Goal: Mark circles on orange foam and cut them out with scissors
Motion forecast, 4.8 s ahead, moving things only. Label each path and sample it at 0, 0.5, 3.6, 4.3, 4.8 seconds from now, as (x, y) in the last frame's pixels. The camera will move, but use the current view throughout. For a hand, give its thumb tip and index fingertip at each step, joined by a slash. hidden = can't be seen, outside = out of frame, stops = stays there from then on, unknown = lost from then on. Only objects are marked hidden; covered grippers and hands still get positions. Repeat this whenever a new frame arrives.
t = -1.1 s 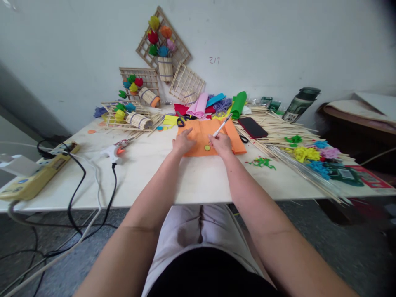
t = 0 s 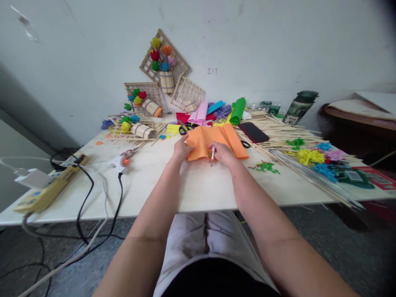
orange craft sheet: (213, 140) (212, 139) (216, 151) stops
white pen: (212, 155) (213, 154) (201, 125) stops
right hand: (214, 152)/(209, 149) (214, 151)/(210, 149) (200, 128)/(199, 125) (208, 125)/(210, 123) unknown

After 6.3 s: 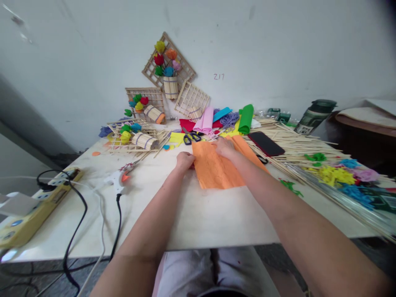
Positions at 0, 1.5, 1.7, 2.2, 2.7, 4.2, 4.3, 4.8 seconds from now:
left hand: (194, 160)/(195, 159) (194, 159)/(194, 158) (194, 159)/(194, 158) (194, 158)/(194, 158) (194, 159)/(194, 158) (200, 168)/(197, 168) (201, 168)/(196, 167) (203, 166)/(195, 165)
right hand: (216, 148)/(211, 145) (235, 144)/(230, 139) (235, 144)/(229, 140) (226, 152)/(217, 141) (221, 152)/(215, 141) unknown

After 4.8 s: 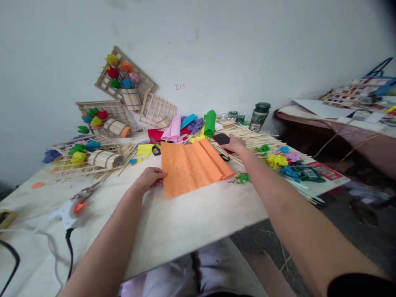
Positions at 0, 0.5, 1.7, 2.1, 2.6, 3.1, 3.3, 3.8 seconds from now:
right hand: (221, 146)/(229, 136) (219, 145)/(227, 137) (230, 154)/(232, 145) (229, 156)/(231, 147) (229, 152)/(230, 144) (211, 157)/(216, 160) (199, 157)/(204, 161) (176, 156)/(176, 158)

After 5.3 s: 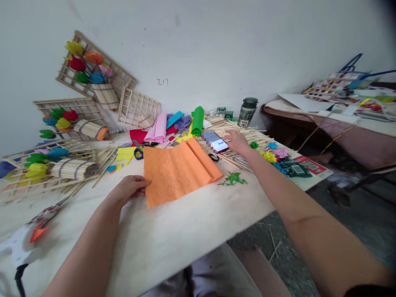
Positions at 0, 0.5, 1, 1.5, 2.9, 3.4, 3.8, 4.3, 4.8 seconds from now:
right hand: (228, 142)/(222, 140) (228, 142)/(221, 140) (228, 143)/(220, 143) (228, 145)/(220, 144) (225, 140)/(219, 137) (220, 136)/(216, 137) stops

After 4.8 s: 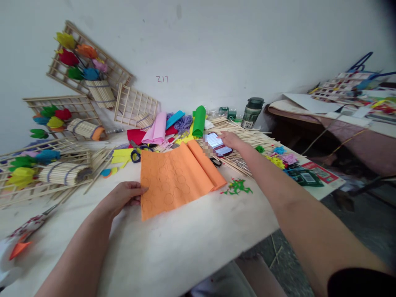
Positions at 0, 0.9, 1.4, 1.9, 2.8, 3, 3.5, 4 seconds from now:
right hand: (222, 138)/(217, 138) (221, 139)/(217, 138) (226, 137)/(223, 136) (228, 142)/(223, 141) (228, 142)/(221, 142) (228, 139)/(221, 138) (229, 134)/(224, 132) (225, 132)/(220, 130)

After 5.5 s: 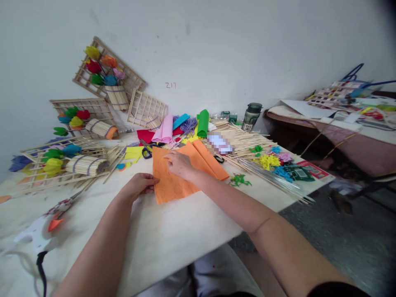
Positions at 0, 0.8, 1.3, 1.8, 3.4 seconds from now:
right hand: (170, 162)/(164, 158) (172, 170)/(164, 165) (176, 167)/(170, 162) (178, 166)/(173, 161) (198, 141)/(199, 145)

